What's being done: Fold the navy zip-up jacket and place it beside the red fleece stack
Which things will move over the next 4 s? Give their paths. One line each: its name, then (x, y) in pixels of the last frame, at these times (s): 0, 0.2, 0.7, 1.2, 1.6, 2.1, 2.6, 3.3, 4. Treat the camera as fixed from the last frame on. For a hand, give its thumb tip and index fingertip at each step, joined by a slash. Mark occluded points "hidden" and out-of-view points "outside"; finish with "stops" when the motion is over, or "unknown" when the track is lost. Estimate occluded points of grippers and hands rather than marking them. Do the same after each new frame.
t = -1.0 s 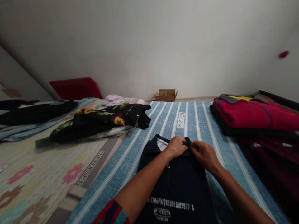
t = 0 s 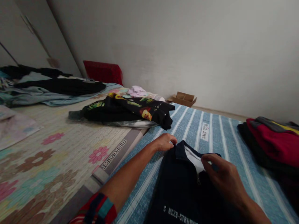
navy zip-up jacket: (194, 196) (192, 194) (192, 190) (193, 189) (193, 195) (195, 196) (197, 196) (195, 197) (195, 197)
left hand: (171, 147)/(178, 147) (173, 147)/(179, 147) (174, 143)/(176, 141) (177, 145)/(178, 143) (175, 143)/(175, 140) (189, 158)/(184, 146) (194, 166)/(186, 149) (196, 169)/(187, 152) (196, 170)/(187, 152)
right hand: (203, 161)/(200, 163) (184, 146)/(189, 156) (180, 147)/(186, 152) (182, 146)/(187, 153) (181, 145)/(183, 150) (206, 179)/(205, 169) (200, 196)/(204, 174) (195, 203)/(200, 179) (196, 204)/(201, 180)

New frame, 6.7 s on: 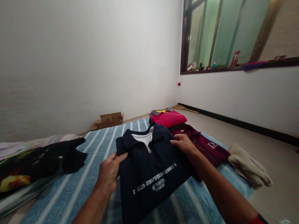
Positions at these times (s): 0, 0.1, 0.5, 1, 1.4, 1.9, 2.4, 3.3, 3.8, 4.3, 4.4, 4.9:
navy zip-up jacket: (153, 167) (166, 156) (196, 133) (196, 143) stops
left hand: (129, 155)/(127, 150) (143, 145)/(141, 142) (175, 126)/(172, 126) (178, 139)/(176, 140) (179, 139)/(177, 141) (174, 138)/(172, 135) (168, 135)/(169, 135) (169, 136)/(170, 135) (196, 158)/(197, 155) (203, 153)/(204, 148) (206, 153)/(207, 147) (209, 153)/(209, 148)

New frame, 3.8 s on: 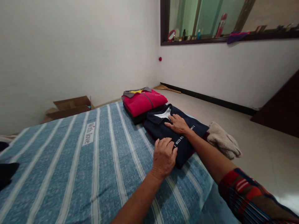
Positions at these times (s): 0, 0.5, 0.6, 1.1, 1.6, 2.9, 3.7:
left hand: (175, 148)/(176, 143) (182, 141)/(183, 135) (186, 140)/(187, 133) (189, 139)/(189, 134) stops
right hand: (165, 123)/(168, 118) (189, 121)/(187, 120) (196, 136)/(193, 137) (193, 153)/(191, 151) (194, 152)/(190, 151) (206, 158)/(205, 157) (205, 157)/(206, 164)

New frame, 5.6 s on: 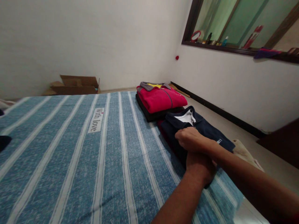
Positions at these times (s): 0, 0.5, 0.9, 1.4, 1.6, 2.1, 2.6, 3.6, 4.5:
left hand: (215, 155)/(213, 146) (214, 154)/(212, 144) (215, 159)/(215, 158) (175, 137)/(173, 142) (177, 138)/(173, 142) (178, 138)/(173, 142) (178, 137)/(174, 142) (178, 137)/(173, 140) (186, 147)/(181, 149)

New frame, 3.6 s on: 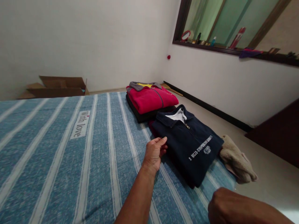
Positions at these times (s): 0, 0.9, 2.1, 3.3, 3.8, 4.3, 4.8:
left hand: (168, 138)/(164, 141) (177, 148)/(172, 150) (180, 147)/(177, 148) stops
right hand: outside (193, 152)/(193, 161) (185, 143)/(185, 150) (207, 179)/(205, 185) (198, 137)/(198, 144) (196, 139)/(194, 142) (204, 139)/(202, 143)

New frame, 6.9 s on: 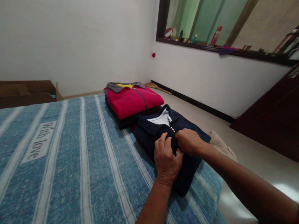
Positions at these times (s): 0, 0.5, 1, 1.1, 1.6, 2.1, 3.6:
right hand: (180, 143)/(178, 144) (183, 141)/(184, 142) (184, 141)/(182, 141) (182, 142)/(181, 142) (187, 141)/(182, 143) stops

